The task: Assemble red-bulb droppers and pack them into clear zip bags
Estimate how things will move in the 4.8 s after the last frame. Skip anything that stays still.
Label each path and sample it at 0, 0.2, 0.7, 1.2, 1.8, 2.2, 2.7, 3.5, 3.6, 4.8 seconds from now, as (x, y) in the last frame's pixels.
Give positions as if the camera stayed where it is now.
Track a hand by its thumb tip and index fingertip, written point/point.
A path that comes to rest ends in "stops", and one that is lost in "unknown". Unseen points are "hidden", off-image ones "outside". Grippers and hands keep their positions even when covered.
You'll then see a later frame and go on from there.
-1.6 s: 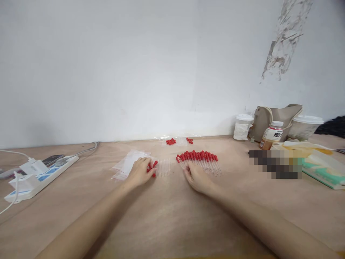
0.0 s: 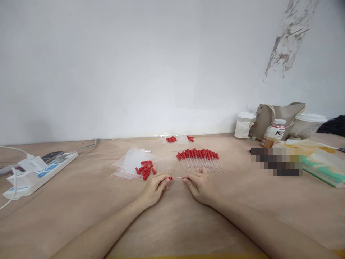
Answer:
red rubber bulb: (168, 178) (169, 181) (169, 187) (169, 182) hidden hidden hidden hidden hidden hidden
clear glass dropper tube: (178, 178) (178, 181) (179, 186) (178, 183) hidden hidden hidden hidden hidden hidden
red rubber bulb: hidden hidden hidden hidden hidden hidden hidden (147, 162) (147, 162) (171, 181)
left hand: (168, 179)/(172, 181) (170, 181)/(174, 184) (173, 188)/(176, 188) (170, 182)/(173, 177) (168, 183)/(170, 182) (168, 184)/(170, 182) (168, 184)/(170, 183) (149, 163)/(144, 166) (149, 161)/(144, 165) (174, 182)/(175, 187)
right hand: (186, 180)/(183, 182) (184, 180)/(183, 185) (184, 184)/(186, 191) (184, 184)/(185, 187) (185, 159)/(186, 165) (181, 160)/(186, 166) (176, 164)/(179, 168) (172, 161)/(174, 163) (173, 160)/(174, 163) (186, 180)/(180, 181)

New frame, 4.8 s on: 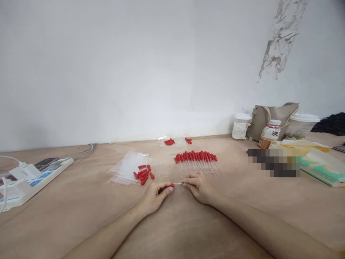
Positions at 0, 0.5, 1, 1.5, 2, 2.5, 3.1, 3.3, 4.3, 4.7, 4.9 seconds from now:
red rubber bulb: (169, 186) (168, 191) (167, 193) (169, 193) (190, 158) hidden hidden hidden hidden hidden hidden
clear glass dropper tube: (179, 183) (179, 188) (177, 191) (176, 191) (193, 163) hidden hidden hidden hidden hidden hidden
clear glass dropper tube: hidden hidden hidden hidden hidden hidden hidden hidden (189, 174) (181, 183) (181, 185)
left hand: (173, 187)/(174, 192) (174, 191)/(176, 195) (174, 195)/(174, 197) (171, 197)/(173, 192) (170, 189)/(171, 190) (170, 190)/(171, 190) (157, 179)/(156, 180) (153, 178)/(154, 175) (173, 190)/(170, 190) (174, 189)/(177, 186) (174, 189)/(177, 186)
right hand: (185, 184)/(179, 185) (187, 186)/(182, 190) (183, 191)/(183, 196) (181, 191)/(181, 194) (191, 160)/(194, 170) (185, 160)/(189, 166) (169, 167)/(171, 166) (165, 168)/(168, 169) (194, 177)/(189, 175) (189, 186)/(183, 187) (188, 188)/(182, 189)

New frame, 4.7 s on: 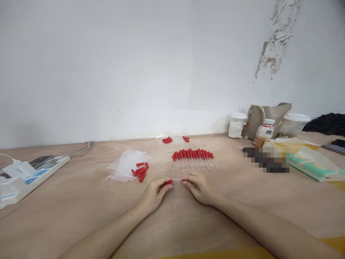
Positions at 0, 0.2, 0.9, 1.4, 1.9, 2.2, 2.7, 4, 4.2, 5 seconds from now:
red rubber bulb: (168, 183) (168, 183) (168, 190) (168, 189) (184, 160) (191, 148) hidden hidden hidden hidden
clear glass dropper tube: (178, 180) (178, 182) (178, 187) (176, 188) (189, 167) (195, 155) hidden hidden hidden hidden
red rubber bulb: hidden hidden hidden hidden hidden hidden hidden (138, 162) (139, 155) (167, 178)
clear glass dropper tube: hidden hidden hidden hidden hidden hidden hidden (166, 163) (180, 167) (177, 178)
left hand: (171, 186)/(174, 183) (171, 185)/(174, 183) (173, 191)/(174, 195) (172, 190)/(174, 191) (167, 185)/(169, 182) (167, 186)/(170, 185) (168, 186)/(171, 185) (142, 164)/(140, 163) (144, 158)/(144, 159) (171, 181)/(173, 182)
right hand: (186, 183)/(180, 184) (185, 184)/(179, 185) (186, 186)/(182, 188) (182, 187)/(180, 191) (192, 170)/(190, 174) (195, 154)/(195, 160) (195, 156)/(199, 161) (168, 167)/(168, 164) (183, 170)/(180, 171) (183, 180)/(179, 181)

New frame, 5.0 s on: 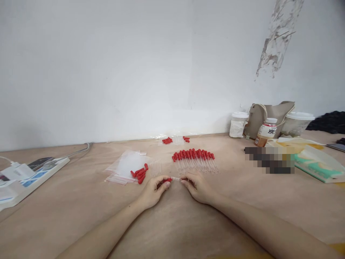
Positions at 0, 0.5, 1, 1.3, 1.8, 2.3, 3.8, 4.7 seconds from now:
red rubber bulb: (167, 180) (167, 188) (167, 191) (169, 187) (199, 150) hidden hidden hidden
clear glass dropper tube: (177, 179) (178, 185) (177, 189) (175, 187) (203, 155) hidden hidden hidden
red rubber bulb: hidden hidden hidden hidden hidden hidden (159, 175) (165, 181)
clear glass dropper tube: hidden hidden hidden hidden hidden hidden (174, 165) (175, 180)
left hand: (171, 183)/(173, 183) (173, 188)/(174, 193) (174, 192)/(175, 194) (171, 188)/(176, 186) (169, 190)/(171, 188) (170, 190)/(172, 188) (159, 177)/(162, 171) (170, 183)/(170, 184)
right hand: (184, 181)/(179, 182) (184, 183)/(179, 185) (182, 188)/(182, 193) (181, 188)/(181, 191) (202, 155)/(204, 162) (190, 161)/(190, 163) (180, 168)/(176, 168) (182, 182)/(179, 184)

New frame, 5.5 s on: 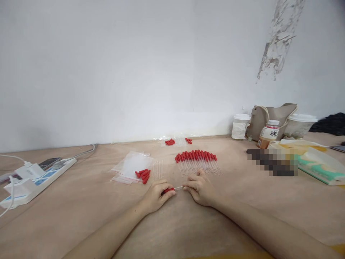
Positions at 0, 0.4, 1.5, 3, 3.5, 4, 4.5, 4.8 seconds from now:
red rubber bulb: (169, 190) (168, 192) (172, 158) stops
clear glass dropper tube: (179, 188) (178, 190) (174, 164) hidden (178, 167) stops
red rubber bulb: hidden hidden hidden (150, 167) (171, 188) (170, 184) (171, 190) (171, 190)
clear glass dropper tube: hidden hidden hidden hidden (184, 173) (181, 183) (181, 187) (181, 188)
left hand: (175, 190)/(175, 194) (176, 193)/(175, 196) (150, 176)/(149, 167) (152, 168)/(154, 168) (172, 193)/(174, 185) (172, 185)/(173, 186) (176, 190)/(177, 194) (176, 190)/(177, 196)
right hand: (186, 186)/(183, 189) (184, 188)/(184, 194) (174, 164)/(177, 169) (174, 164)/(177, 168) (193, 176)/(187, 175) (189, 184)/(185, 186) (188, 186)/(183, 190) (189, 186)/(186, 191)

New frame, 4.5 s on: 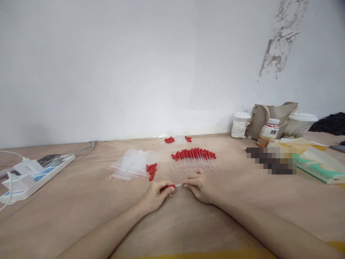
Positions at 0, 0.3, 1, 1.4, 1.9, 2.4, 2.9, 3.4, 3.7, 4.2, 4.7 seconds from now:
red rubber bulb: (170, 187) (170, 187) (168, 187) (181, 157) hidden hidden hidden hidden hidden hidden hidden
clear glass dropper tube: (180, 185) (179, 185) (178, 187) (185, 164) hidden hidden hidden hidden hidden hidden hidden
red rubber bulb: hidden hidden hidden hidden hidden (153, 174) (159, 176) (166, 181) (168, 181) (169, 186) (168, 189)
clear glass dropper tube: hidden hidden hidden hidden hidden hidden hidden (182, 177) (177, 181) (177, 184) (177, 188)
left hand: (175, 187)/(176, 192) (175, 188)/(176, 193) (174, 192)/(175, 188) (156, 172)/(157, 168) (159, 177)/(153, 171) (154, 175)/(152, 173) (159, 178)/(162, 177) (171, 183)/(171, 180) (171, 184)/(172, 184) (173, 187)/(173, 189) (174, 190)/(174, 192)
right hand: (187, 183)/(182, 187) (188, 184)/(185, 188) (183, 188)/(182, 190) (186, 167)/(188, 173) (178, 162)/(180, 167) (175, 163)/(176, 164) (175, 162)/(177, 164) (189, 179)/(183, 179) (187, 183)/(180, 183) (188, 182)/(179, 184) (186, 187)/(180, 190)

